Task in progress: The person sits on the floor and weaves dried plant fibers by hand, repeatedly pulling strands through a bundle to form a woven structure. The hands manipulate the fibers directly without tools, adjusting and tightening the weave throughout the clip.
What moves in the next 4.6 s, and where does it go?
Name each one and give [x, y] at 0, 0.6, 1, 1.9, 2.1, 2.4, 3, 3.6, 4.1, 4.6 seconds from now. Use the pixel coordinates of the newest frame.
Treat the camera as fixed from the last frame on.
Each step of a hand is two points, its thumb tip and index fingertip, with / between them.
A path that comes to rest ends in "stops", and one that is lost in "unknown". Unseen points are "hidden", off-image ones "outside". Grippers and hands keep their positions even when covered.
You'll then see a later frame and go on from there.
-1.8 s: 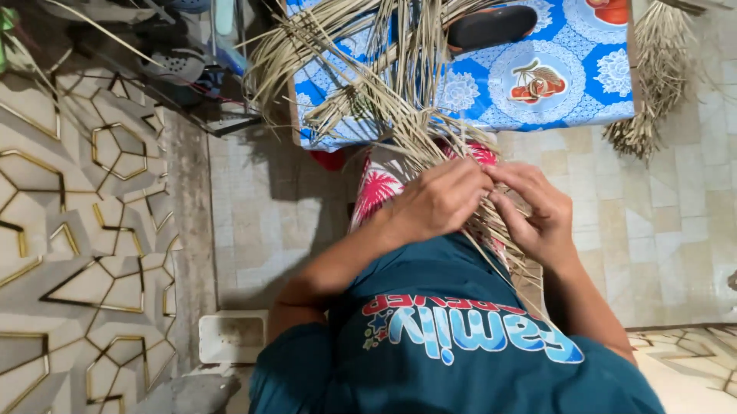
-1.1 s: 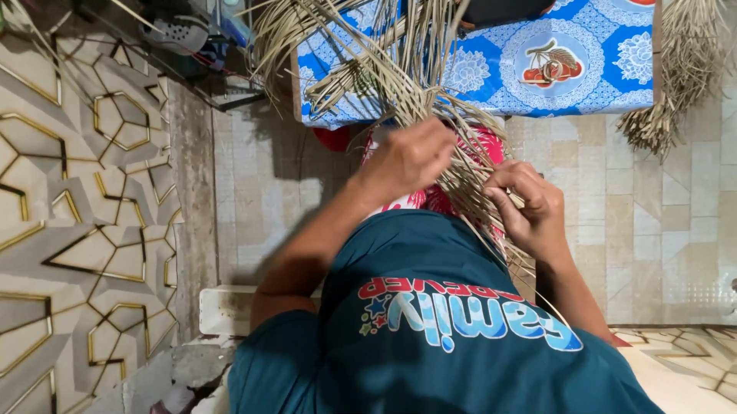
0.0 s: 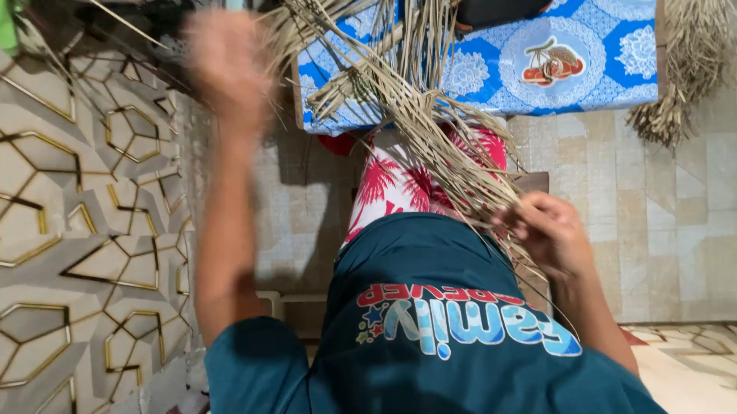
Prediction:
single long dried fiber strand: [461, 168] [459, 191] [436, 179] [320, 131] [405, 148] [412, 178] [413, 226] [364, 169] [446, 152] [458, 147]
left hand: [246, 37]/[259, 33] [474, 218]/[478, 196] [398, 140]/[413, 137] [163, 52]/[166, 46] [339, 146]/[347, 142] [427, 193]/[440, 180] [355, 249]/[348, 253] [198, 158]/[201, 170] [463, 162]/[469, 155] [488, 161]/[491, 162]
right hand: [518, 213]/[517, 221] [486, 213]/[479, 218] [484, 216]/[479, 223] [493, 230]/[492, 239] [465, 197]/[460, 200] [443, 195]/[436, 189] [473, 202]/[466, 203] [702, 182]/[687, 186] [484, 174]/[484, 160] [510, 150]/[505, 155]

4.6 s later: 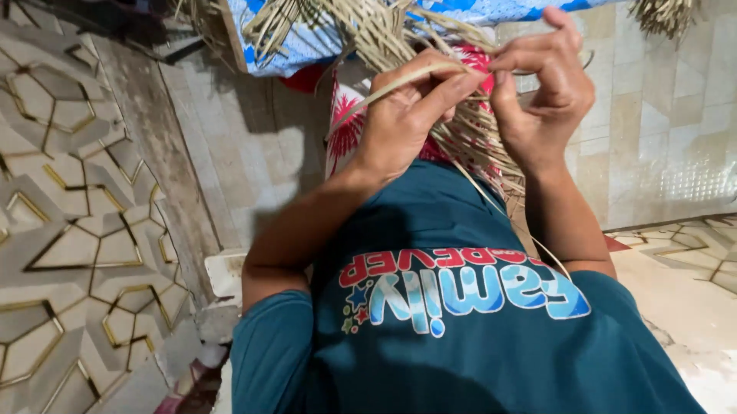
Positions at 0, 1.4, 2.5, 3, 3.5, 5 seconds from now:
partly woven bundle of dried fibers: [382, 34] [382, 34] [382, 34] [382, 34] [382, 34] [383, 51]
single long dried fiber strand: [432, 69] [427, 6] [518, 84] [521, 95] [438, 63] [374, 30]
left hand: [471, 84]/[475, 85] [97, 61]/[117, 33] [431, 165]/[431, 169] [404, 192]/[403, 191] [433, 107]/[432, 109] [355, 48]/[355, 37]

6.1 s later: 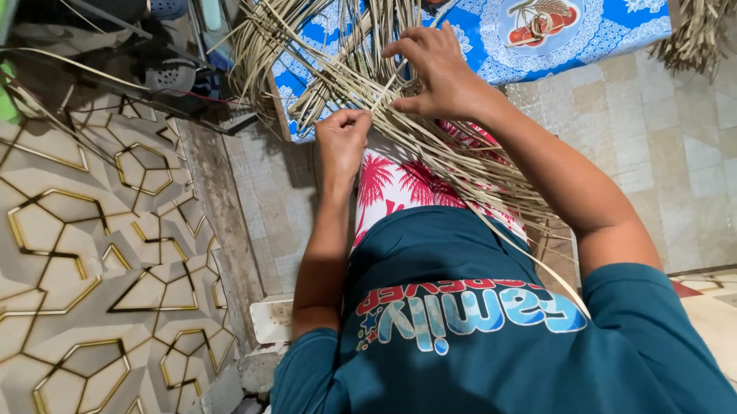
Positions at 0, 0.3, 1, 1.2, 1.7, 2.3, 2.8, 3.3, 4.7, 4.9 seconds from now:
partly woven bundle of dried fibers: [386, 112] [386, 112] [387, 113] [388, 114] [389, 117] [390, 117] [393, 116] [391, 114] [401, 121] [400, 121]
single long dried fiber strand: [388, 87] [389, 90] [385, 103] [384, 105] [381, 110] [382, 109] [428, 41] [432, 41] [442, 41] [439, 40]
left hand: [369, 113]/[375, 122] [370, 116]/[377, 119] [373, 116]/[378, 121] [374, 115]/[379, 121] [375, 116]/[379, 118] [377, 120]/[382, 123] [382, 120]/[382, 119] [381, 124]/[384, 116] [387, 131]/[387, 125] [390, 128]/[395, 124]
right hand: [393, 108]/[384, 56] [395, 106]/[383, 60] [393, 108]/[384, 88] [399, 112]/[387, 91] [381, 112]/[377, 108] [386, 97]/[374, 105] [387, 103]/[377, 111] [390, 104]/[377, 117] [400, 103]/[387, 111] [408, 107]/[390, 113]

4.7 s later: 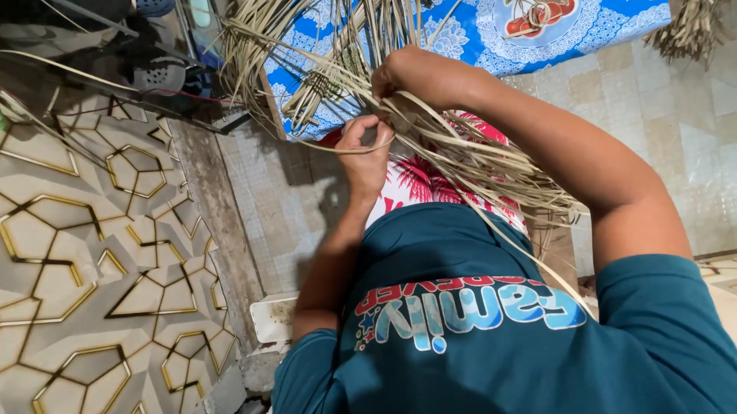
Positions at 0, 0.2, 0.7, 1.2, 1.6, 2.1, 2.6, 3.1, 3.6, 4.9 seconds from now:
single long dried fiber strand: [436, 32] [433, 31] [412, 64] [420, 42] [431, 34] [421, 30] [415, 68] [420, 30] [432, 37] [418, 62]
left hand: [382, 126]/[382, 119] [385, 122]/[390, 118] [388, 119]/[393, 119] [386, 126]/[388, 131] [387, 125]/[387, 117] [393, 121]/[389, 114] [392, 117]/[393, 112] [386, 125]/[386, 125] [393, 109]/[389, 114] [395, 99]/[386, 96]
right hand: [394, 97]/[382, 105] [403, 101]/[385, 108] [397, 133]/[395, 129] [382, 123]/[379, 115] [391, 100]/[376, 100] [401, 106]/[393, 110] [400, 132]/[401, 124] [371, 112]/[378, 102] [398, 145]/[392, 110] [388, 147]/[369, 141]

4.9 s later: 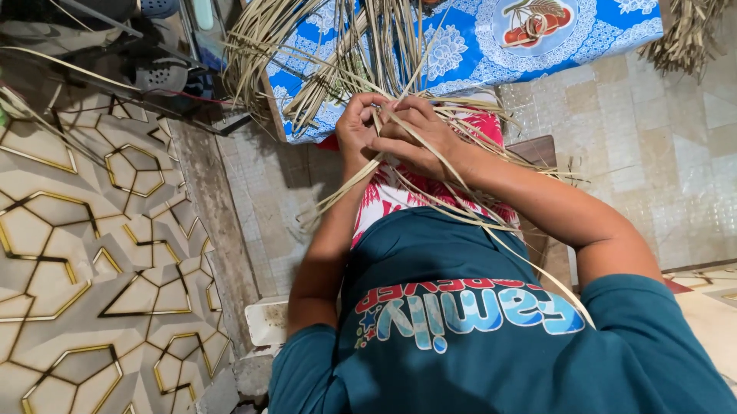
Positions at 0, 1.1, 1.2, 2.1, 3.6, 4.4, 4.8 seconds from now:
partly woven bundle of dried fibers: [389, 118] [399, 112] [400, 114] [404, 121] [398, 120] stops
left hand: [395, 102]/[387, 99] [380, 104]/[379, 98] [384, 103]/[382, 98] [317, 56]/[324, 60] [384, 109]/[384, 109] [383, 100]/[365, 130] [391, 99]/[385, 118]

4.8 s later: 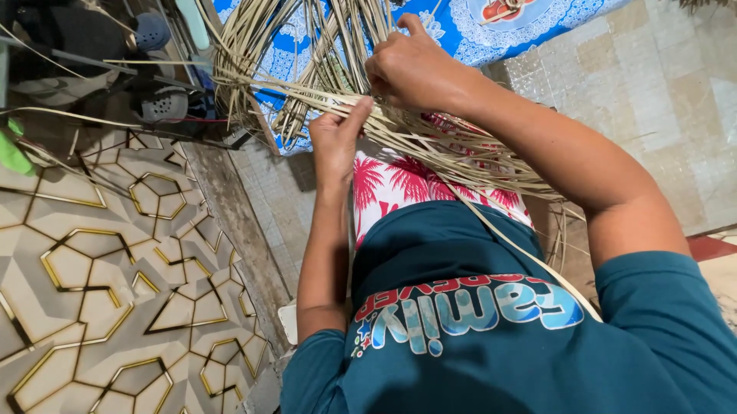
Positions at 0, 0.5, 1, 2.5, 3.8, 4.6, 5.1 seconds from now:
partly woven bundle of dried fibers: [380, 118] [379, 118] [378, 119] [380, 124] [388, 118] [394, 122] [413, 109]
left hand: [368, 101]/[366, 121] [366, 105]/[363, 126] [358, 103]/[363, 125] [369, 116]/[365, 101] [367, 105]/[361, 122] [355, 106]/[360, 114] [338, 151]/[393, 158]
right hand: [388, 84]/[391, 93] [393, 91]/[392, 97] [389, 149]/[393, 148] [394, 148]/[378, 126] [414, 100]/[432, 68] [426, 172]/[428, 88] [443, 145]/[437, 109]

